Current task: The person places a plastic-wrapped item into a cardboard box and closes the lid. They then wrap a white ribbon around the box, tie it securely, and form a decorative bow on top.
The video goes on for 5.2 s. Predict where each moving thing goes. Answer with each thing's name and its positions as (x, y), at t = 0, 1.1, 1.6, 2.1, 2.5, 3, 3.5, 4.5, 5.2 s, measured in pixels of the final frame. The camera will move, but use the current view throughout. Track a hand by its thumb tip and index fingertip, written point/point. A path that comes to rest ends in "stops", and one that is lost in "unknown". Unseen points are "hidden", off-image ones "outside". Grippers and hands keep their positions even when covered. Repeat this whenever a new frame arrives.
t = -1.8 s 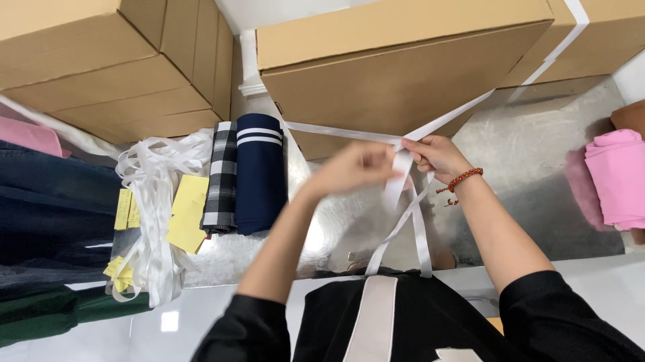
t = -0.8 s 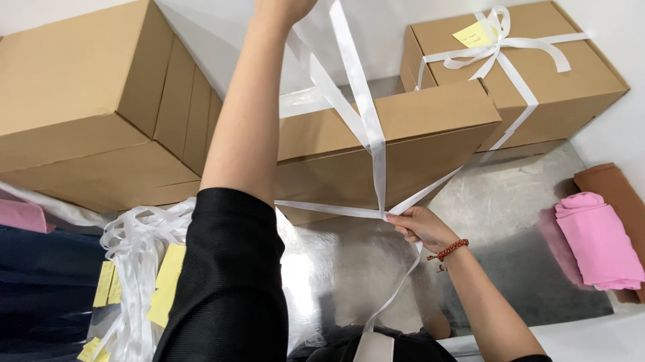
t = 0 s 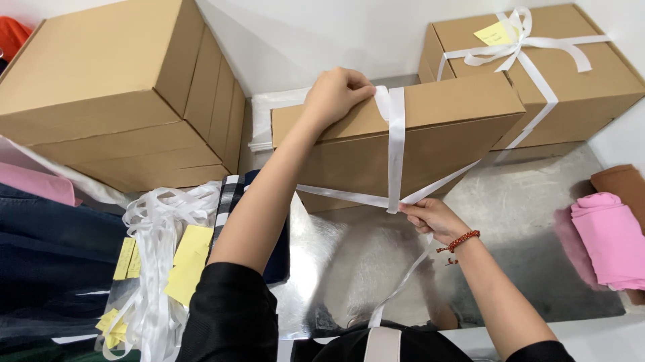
white ribbon: (394, 201) (392, 198) (386, 206) (399, 211) (405, 212) (389, 206) (387, 201) (383, 179) (382, 175)
left hand: (372, 93)/(373, 92) (402, 158)/(397, 156) (384, 102)/(378, 109) (379, 105)/(376, 79) (382, 106)/(387, 106) (375, 105)/(382, 104) (374, 105)/(382, 105) (381, 97)/(388, 76) (403, 142)/(382, 82)
right hand: (399, 207)/(406, 213) (393, 203)/(397, 211) (392, 209)/(392, 221) (412, 214)/(417, 226) (420, 212)/(409, 229) (407, 220)/(396, 226) (391, 226)/(391, 220) (384, 200)/(378, 203) (372, 199)/(367, 203)

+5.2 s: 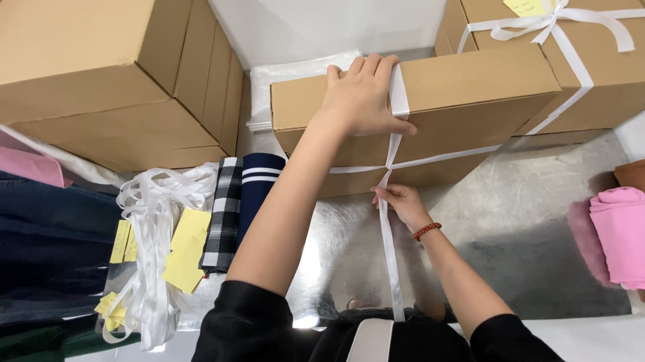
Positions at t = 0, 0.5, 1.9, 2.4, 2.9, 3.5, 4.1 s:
brown cardboard box: (411, 121) (409, 123) (393, 217) (406, 198) (396, 198) (397, 190) (401, 184)
white ribbon: (389, 167) (387, 165) (345, 241) (383, 163) (392, 196) (395, 190) (395, 184)
left hand: (416, 134)/(395, 63) (399, 113)/(384, 51) (359, 230)/(378, 124) (376, 240)/(394, 191) (398, 262)/(414, 253) (398, 239)/(395, 222) (316, 189)/(320, 196)
right hand: (377, 189)/(372, 193) (378, 206)/(373, 209) (432, 100)/(404, 94) (476, 87)/(436, 76) (436, 198)/(413, 194) (429, 287)/(421, 291) (384, 206)/(400, 167)

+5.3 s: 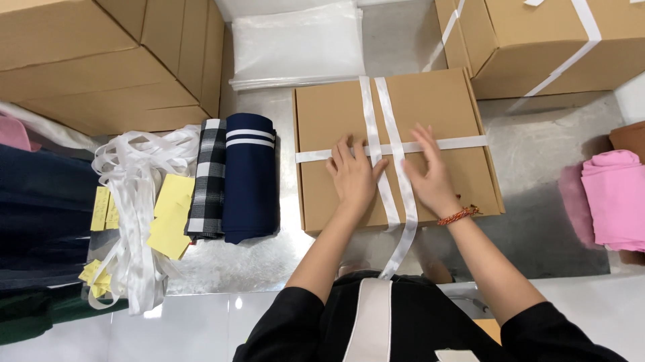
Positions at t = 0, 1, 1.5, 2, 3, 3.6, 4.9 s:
left hand: (385, 164)/(362, 142) (381, 151)/(366, 137) (379, 148)/(368, 136) (381, 151)/(362, 129) stops
right hand: (401, 163)/(410, 132) (352, 83)/(365, 85) (361, 12)/(360, 8) (387, 103)/(379, 80) (382, 72)/(374, 70) (398, 103)/(404, 94) (465, 58)/(448, 65)

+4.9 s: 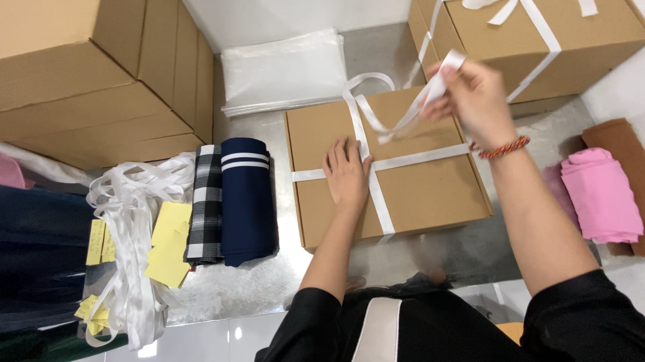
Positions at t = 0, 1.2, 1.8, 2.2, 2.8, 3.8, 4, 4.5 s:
left hand: (371, 159)/(356, 143) (365, 156)/(361, 145) (365, 156)/(360, 145) (364, 155)/(359, 145) (361, 153)/(360, 144) (392, 177)/(389, 176) (379, 178)/(390, 176) (401, 237)/(407, 208)
right hand: (445, 67)/(429, 75) (385, 98)/(387, 101) (387, 97)/(384, 103) (379, 108)/(376, 115) (374, 112)/(376, 117) (398, 186)/(386, 168) (390, 196)/(389, 199) (401, 216)/(391, 208)

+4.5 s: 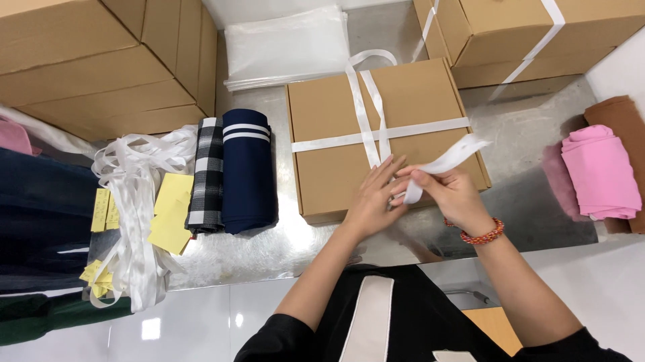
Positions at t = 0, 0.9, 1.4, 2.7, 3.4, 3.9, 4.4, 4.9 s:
white ribbon: (377, 135) (377, 137) (378, 137) (366, 137) (373, 137) (372, 148) (378, 162) (388, 159)
left hand: (404, 206)/(411, 177) (404, 205)/(422, 185) (406, 210)/(421, 196) (355, 122)/(349, 104) (380, 182)/(371, 174) (368, 147)/(356, 144) (385, 183)/(379, 177) (363, 153)/(364, 161)
right hand: (406, 178)/(395, 171) (425, 243)/(405, 236) (393, 152)/(391, 146) (356, 138)/(360, 132) (362, 106)/(354, 123) (361, 177)/(367, 174) (385, 161)/(384, 147) (389, 180)/(385, 177)

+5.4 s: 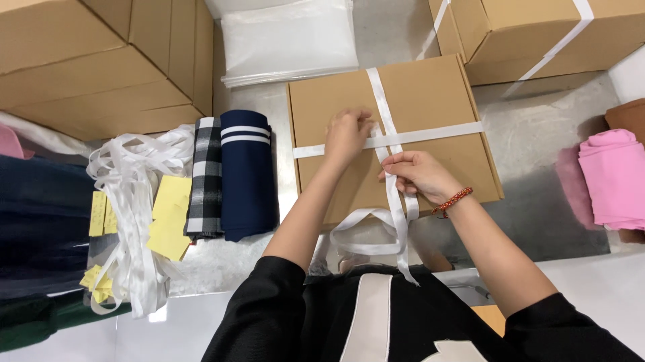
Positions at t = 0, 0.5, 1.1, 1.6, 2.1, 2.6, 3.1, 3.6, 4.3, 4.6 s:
left hand: (370, 125)/(370, 115) (376, 109)/(367, 105) (373, 64)/(359, 77) (383, 96)/(367, 104) (377, 82)/(367, 103) (381, 78)/(366, 105) (370, 116)/(372, 110) (373, 123)/(373, 124) (382, 153)/(390, 154) (380, 133)/(389, 131)
right hand: (385, 170)/(382, 166) (387, 137)/(393, 120) (373, 64)/(382, 87) (359, 49)/(365, 58) (368, 51)/(374, 81) (386, 123)/(384, 119) (378, 199)/(392, 194) (400, 196)/(401, 193) (398, 180)/(397, 178) (387, 189)/(383, 181)

